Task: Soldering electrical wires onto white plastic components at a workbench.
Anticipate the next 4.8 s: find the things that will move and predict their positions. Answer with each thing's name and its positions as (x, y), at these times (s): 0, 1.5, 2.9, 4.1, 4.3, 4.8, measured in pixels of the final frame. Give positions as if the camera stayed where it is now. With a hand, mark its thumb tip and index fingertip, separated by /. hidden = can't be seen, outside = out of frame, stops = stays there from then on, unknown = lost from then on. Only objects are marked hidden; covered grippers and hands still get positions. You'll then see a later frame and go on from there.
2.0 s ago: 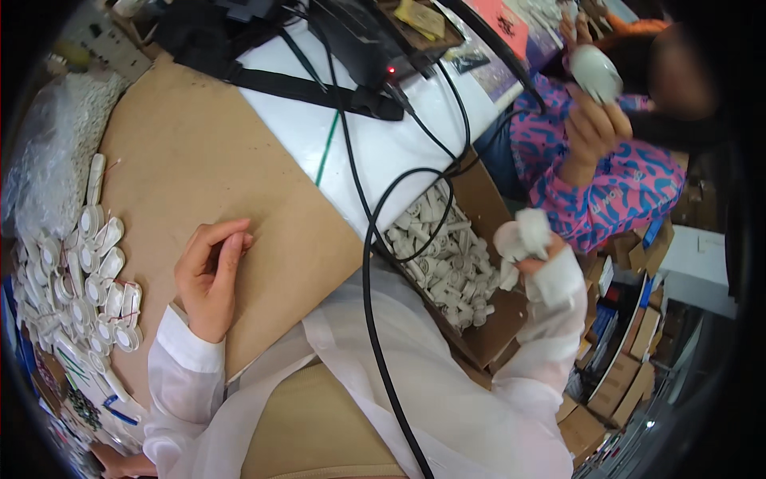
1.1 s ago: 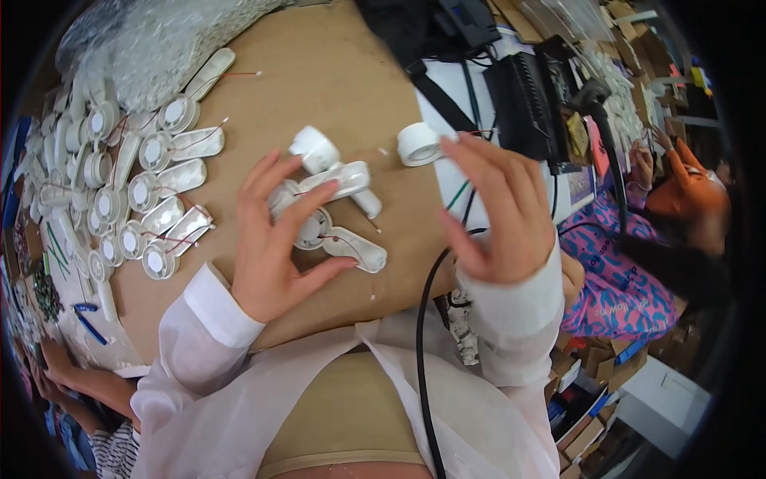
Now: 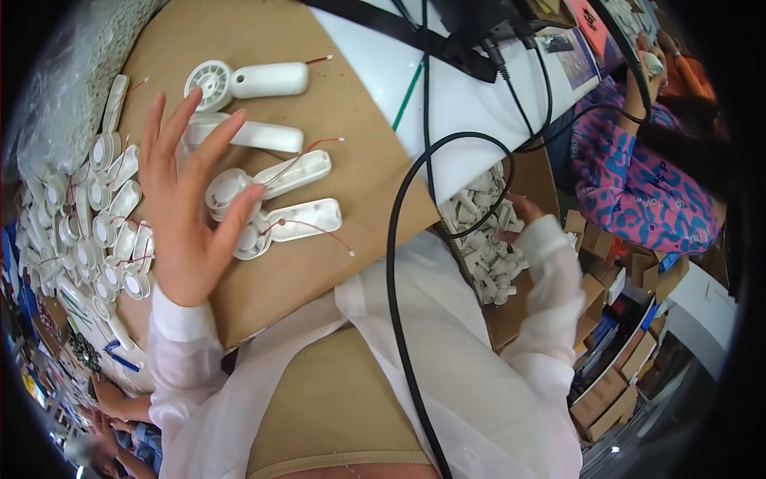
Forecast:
white fan housing with red wire: (281, 228) (281, 228) (295, 223) (289, 251) stops
white fan housing with red wire: (266, 183) (265, 180) (264, 168) (284, 197) stops
white fan housing with red wire: (239, 132) (228, 134) (228, 134) (238, 130) (263, 139) (245, 163)
white fan housing with red wire: (244, 83) (213, 85) (189, 79) (185, 79) (207, 107) (200, 121)
white fan housing with red wire: hidden hidden hidden hidden outside (190, 2)
left hand: (263, 190)/(242, 117) (222, 109)/(217, 82) (307, 235)/(290, 188) (288, 143)/(260, 90) (289, 128)/(268, 99) (248, 113)/(224, 87)
right hand: (501, 237)/(504, 199) (460, 154)/(452, 145) (480, 170)/(483, 147) (645, 284)/(683, 184) outside (237, 11)/outside

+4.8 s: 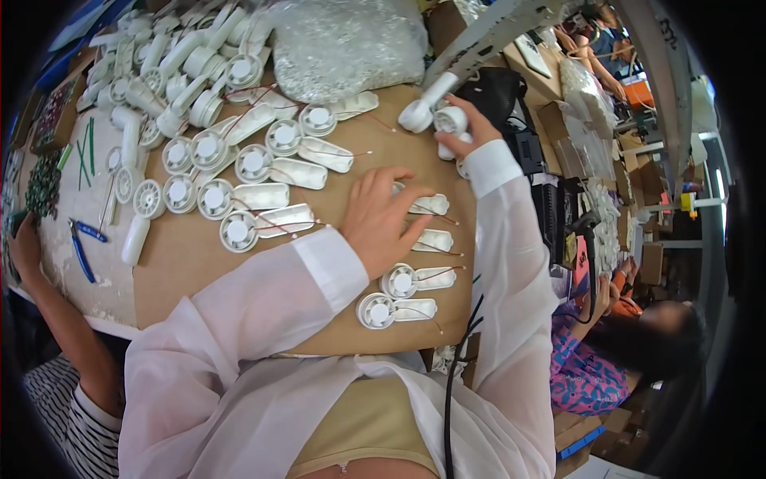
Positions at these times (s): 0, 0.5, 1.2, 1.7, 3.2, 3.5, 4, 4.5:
white fan housing with red wire: (414, 200) (422, 210) (419, 220) stops
white fan housing with red wire: hidden (447, 145) (415, 183) (420, 186) (401, 189) stops
white fan housing with red wire: hidden hidden (461, 156) (484, 147) (420, 168) stops
white fan housing with red wire: (450, 127) (461, 126) (461, 126) (461, 126) (461, 126) (461, 126) (522, 139) (437, 139)
white fan housing with red wire: (426, 103) (422, 111) (422, 111) (422, 111) (422, 111) (423, 101) (463, 125) (430, 103)
left hand: (425, 219)/(429, 193) (409, 225)/(420, 194) (401, 171)/(398, 157) (407, 194)/(412, 171) (451, 138)/(460, 116) (423, 126)/(423, 100) (461, 137)/(473, 119) (420, 100)/(436, 95)
right hand: (436, 140)/(443, 101) (437, 153)/(454, 130) (455, 147)/(463, 137) (480, 144)/(481, 135) (443, 180)/(439, 180) (450, 151)/(452, 154) (496, 129)/(481, 121) (433, 150)/(435, 129)

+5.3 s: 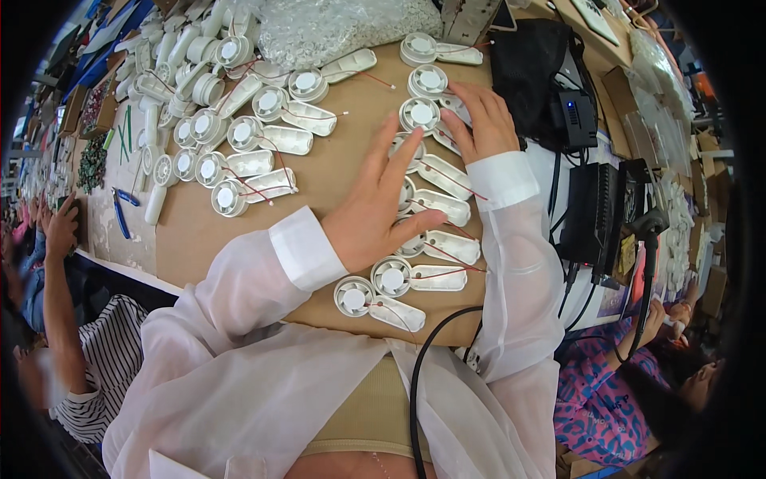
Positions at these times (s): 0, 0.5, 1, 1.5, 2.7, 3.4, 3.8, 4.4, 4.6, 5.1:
white fan housing with red wire: (376, 304) (396, 316) (409, 326) (405, 328) (402, 321) stops
white fan housing with red wire: (416, 277) (425, 276) (398, 274) (401, 280) (409, 284) stops
white fan housing with red wire: (434, 244) (440, 241) (394, 234) (407, 243) (418, 249) stops
left hand: (440, 221)/(424, 135) (385, 332)/(429, 293) (396, 314)/(418, 300) (392, 322)/(418, 297) (313, 47)/(356, 12) outside outside outside outside outside
right hand: (441, 116)/(450, 87) (444, 112)/(453, 84) (448, 111)/(456, 81) (446, 112)/(453, 82) (448, 95)/(457, 71) (488, 78)/(483, 85) stops

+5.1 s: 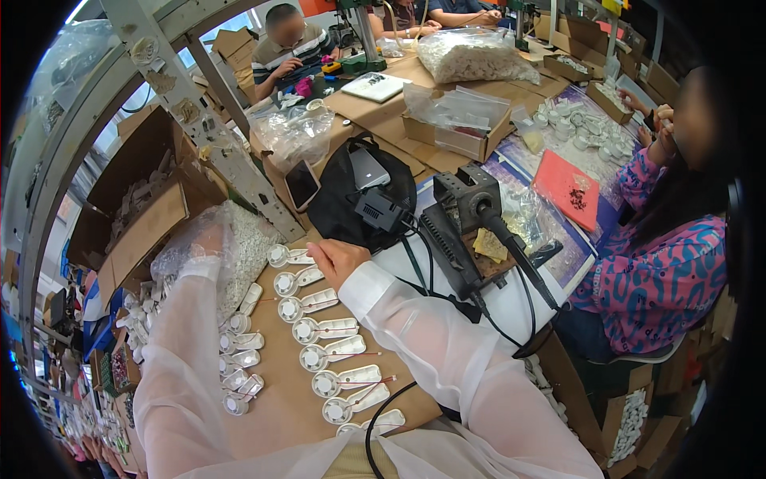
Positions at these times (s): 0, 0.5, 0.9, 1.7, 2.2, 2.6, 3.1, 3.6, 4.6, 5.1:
handful of small white plastic buttons: hidden hidden hidden hidden hidden (287, 375) (286, 372) (292, 371) (306, 367) (315, 372)
black tweezers: hidden hidden hidden hidden hidden hidden hidden hidden (416, 284) (346, 346)
left hand: (235, 221)/(228, 214) (225, 223)/(220, 215) (222, 225)/(218, 218) (208, 249)/(206, 242) (259, 359)/(268, 358) (276, 353)/(282, 346) (278, 348)/(284, 340) (269, 346)/(266, 366) (281, 344)/(303, 319) (287, 342)/(320, 323)
right hand: (310, 247)/(317, 255) (311, 249)/(319, 258) (312, 249)/(318, 256) (315, 250)/(319, 257) (321, 224)/(319, 235) (345, 274)/(337, 262) (449, 286)/(434, 273) (463, 327)/(457, 315) (411, 299)/(408, 266) (342, 354)/(340, 340)

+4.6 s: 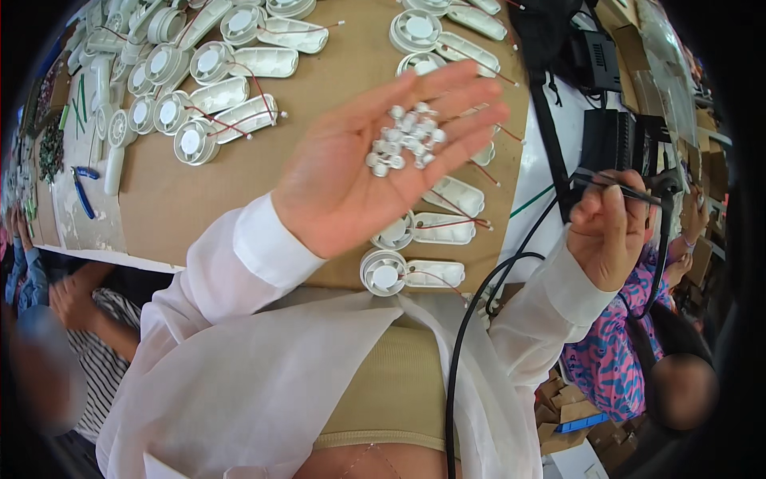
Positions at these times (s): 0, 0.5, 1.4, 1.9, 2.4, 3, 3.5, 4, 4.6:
handful of small white plastic buttons: (406, 139) (412, 155) (401, 148) (402, 149) (400, 147) (398, 144) (401, 146) hidden hidden
black tweezers: (622, 189) (544, 182) (526, 202) (493, 238) (498, 230) (489, 235) (485, 239) (530, 262) (515, 279)
small white plastic button: hidden hidden hidden hidden hidden hidden (395, 168) (463, 257) (456, 250)
left hand: (393, 73)/(461, 68) (403, 76)/(474, 93) (389, 69)/(466, 81) (390, 71)/(466, 80) (387, 68)/(465, 74) (383, 67)/(462, 72) (386, 68)/(463, 77) (317, 108)/(362, 129) (376, 292)/(404, 269)
right hand: (609, 195)/(623, 162) (521, 182)/(536, 163) (492, 202)/(520, 189) (478, 225)/(493, 224) (474, 227)/(489, 219) (466, 228)/(479, 223) (456, 238)/(475, 232) (512, 268)/(521, 257) (492, 280)/(507, 269)

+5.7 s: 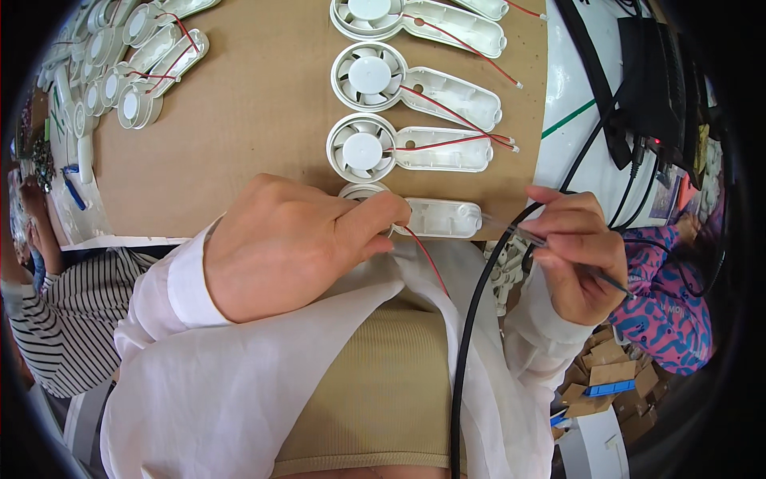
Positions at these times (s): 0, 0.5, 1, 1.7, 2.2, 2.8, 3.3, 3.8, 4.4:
black tweezers: (558, 254) (494, 250) (500, 250) (506, 256) (496, 263) (487, 273) (496, 265) (484, 266) (497, 262)
small white plastic button: (464, 213) (410, 212) hidden hidden hidden hidden hidden hidden hidden
left hand: (372, 242)/(385, 215) (377, 238)/(389, 204) (375, 243)/(403, 208) (354, 240)/(393, 207) (358, 242)/(398, 207) (361, 242)/(403, 204) (357, 244)/(402, 203) (369, 238)/(395, 202) (355, 245)/(404, 211)
right hand: (521, 248)/(539, 239) (460, 253)/(466, 241) (464, 252)/(473, 239) (471, 252)/(486, 248) (460, 252)/(477, 253) (462, 248)/(471, 257) (463, 245)/(474, 250) (451, 249)/(462, 256) (465, 246)/(479, 249)

